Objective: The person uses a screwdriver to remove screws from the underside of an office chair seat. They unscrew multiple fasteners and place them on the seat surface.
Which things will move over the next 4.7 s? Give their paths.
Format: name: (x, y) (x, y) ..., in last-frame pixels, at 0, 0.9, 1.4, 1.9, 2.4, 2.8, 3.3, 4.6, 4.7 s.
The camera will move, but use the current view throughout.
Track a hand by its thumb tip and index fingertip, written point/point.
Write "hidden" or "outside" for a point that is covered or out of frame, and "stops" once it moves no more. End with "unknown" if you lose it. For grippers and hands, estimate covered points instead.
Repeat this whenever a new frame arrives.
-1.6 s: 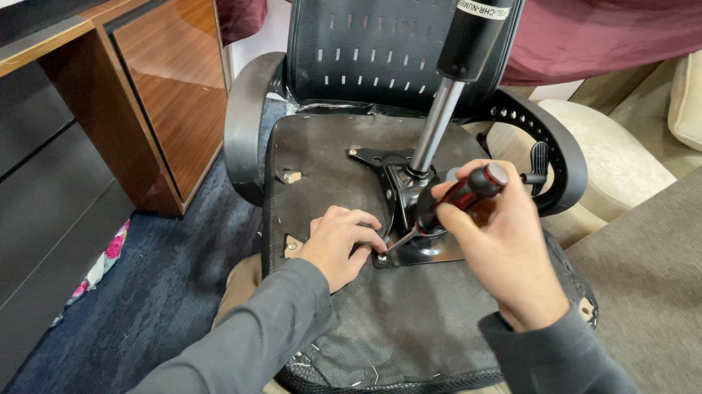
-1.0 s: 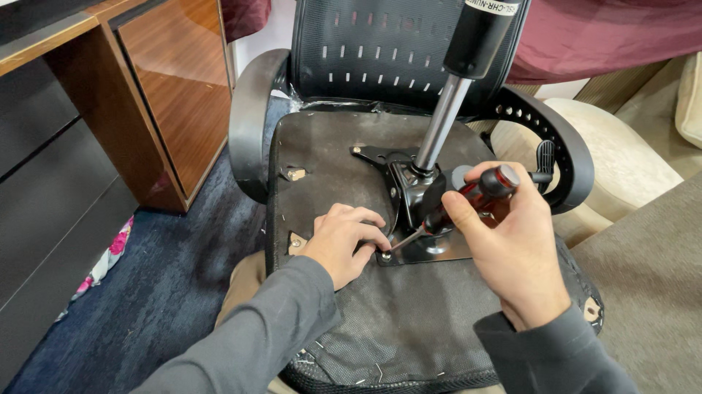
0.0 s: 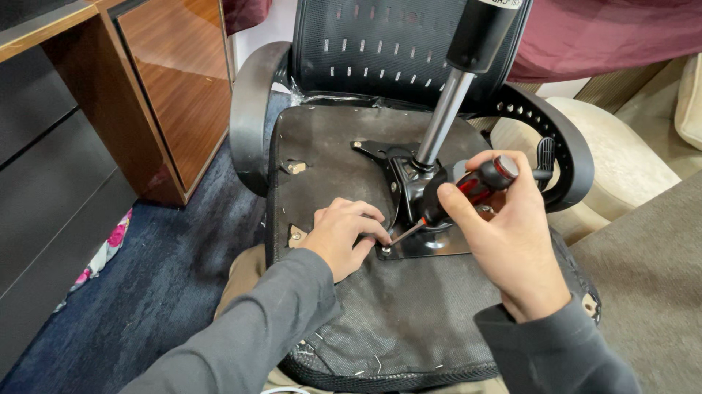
red and black screwdriver: (458, 197) (453, 192) (454, 199) (457, 201) (455, 197) (454, 197) (455, 200) (459, 206) (465, 211)
left hand: (369, 243)/(385, 243) (370, 244)/(384, 242) (369, 243)/(383, 244) (368, 243)/(383, 242) (369, 242)/(382, 242) (368, 240)/(381, 224) (370, 243)/(375, 235) stops
right hand: (448, 191)/(471, 164) (451, 199)/(467, 161) (453, 187)/(469, 172) (460, 189)/(476, 168) (454, 195)/(474, 164) (461, 194)/(475, 161) (457, 195)/(473, 172) (463, 199)/(486, 175) (478, 205)/(501, 173)

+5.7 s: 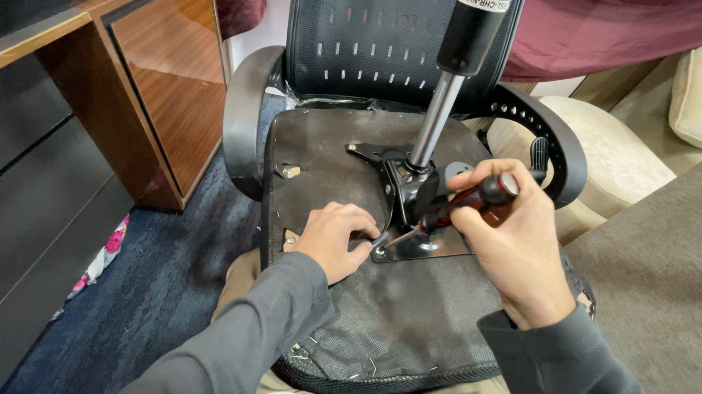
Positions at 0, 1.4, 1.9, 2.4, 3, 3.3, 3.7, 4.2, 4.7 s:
right hand: (457, 206)/(469, 179) (438, 201)/(452, 185) (435, 207)/(453, 194) (439, 208)/(453, 182) (437, 213)/(454, 184) (443, 200)/(462, 178) (440, 208)/(456, 174) (451, 206)/(459, 172) (450, 195)/(470, 178)

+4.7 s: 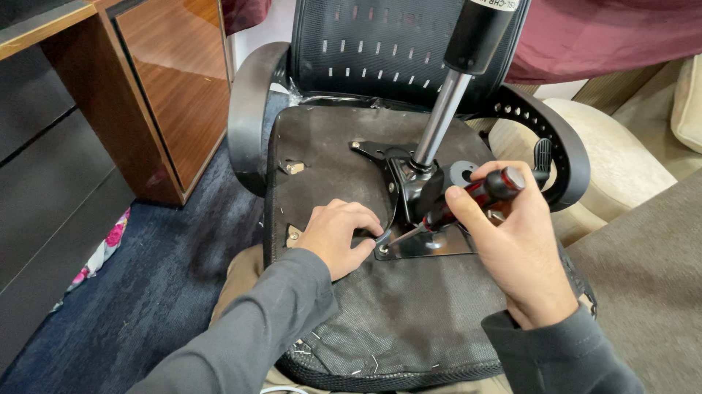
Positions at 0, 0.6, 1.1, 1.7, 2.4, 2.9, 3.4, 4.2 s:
right hand: (455, 194)/(475, 177) (453, 198)/(470, 161) (464, 202)/(484, 173) (454, 201)/(470, 172) (453, 197)/(474, 173) (454, 198)/(468, 163) (441, 208)/(452, 191) (442, 202)/(460, 187)

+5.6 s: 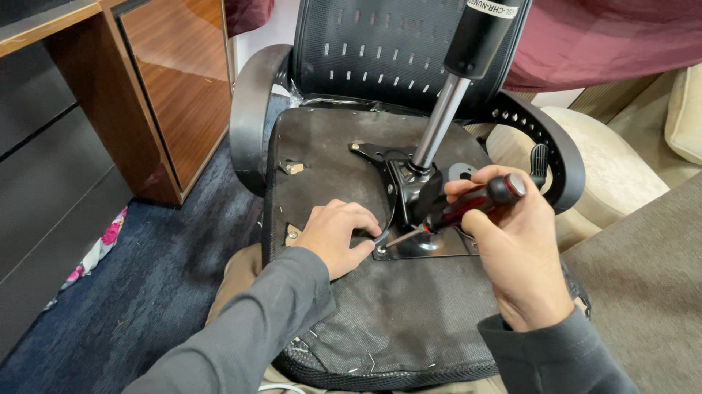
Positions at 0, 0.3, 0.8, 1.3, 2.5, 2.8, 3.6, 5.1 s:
right hand: (461, 210)/(477, 173) (444, 211)/(459, 181) (458, 196)/(475, 174) (452, 190)/(466, 179) (454, 208)/(470, 181) (449, 201)/(470, 179) (452, 209)/(466, 174) (454, 207)/(465, 181)

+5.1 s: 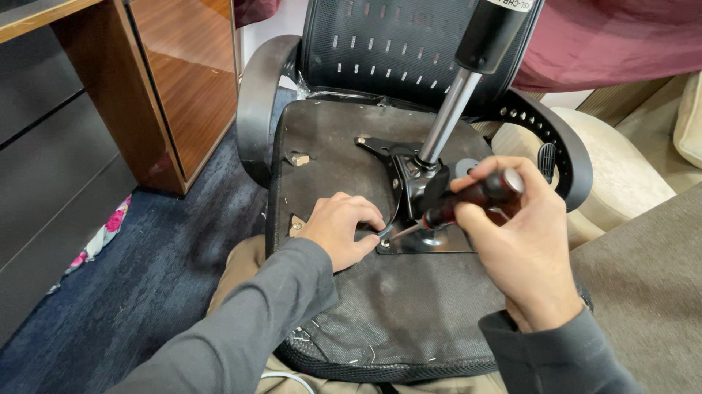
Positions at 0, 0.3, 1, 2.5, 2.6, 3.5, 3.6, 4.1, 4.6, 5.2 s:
right hand: (462, 204)/(474, 177) (464, 196)/(480, 178) (460, 191)/(480, 179) (459, 192)/(479, 170) (467, 197)/(486, 165) (460, 189)/(467, 165) (452, 182)/(464, 172) (459, 188)/(474, 174) (471, 189)/(485, 165) (453, 186)/(467, 171)

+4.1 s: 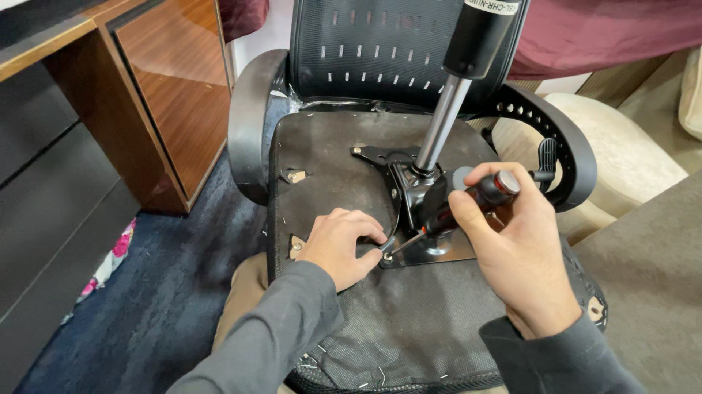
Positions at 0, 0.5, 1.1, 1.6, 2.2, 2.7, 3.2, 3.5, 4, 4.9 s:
right hand: (455, 198)/(469, 182) (467, 199)/(479, 173) (449, 197)/(462, 180) (464, 198)/(474, 177) (458, 192)/(460, 185) (449, 202)/(466, 186) (457, 214)/(468, 180) (453, 204)/(471, 176) (459, 214)/(473, 179) (454, 213)/(469, 186)

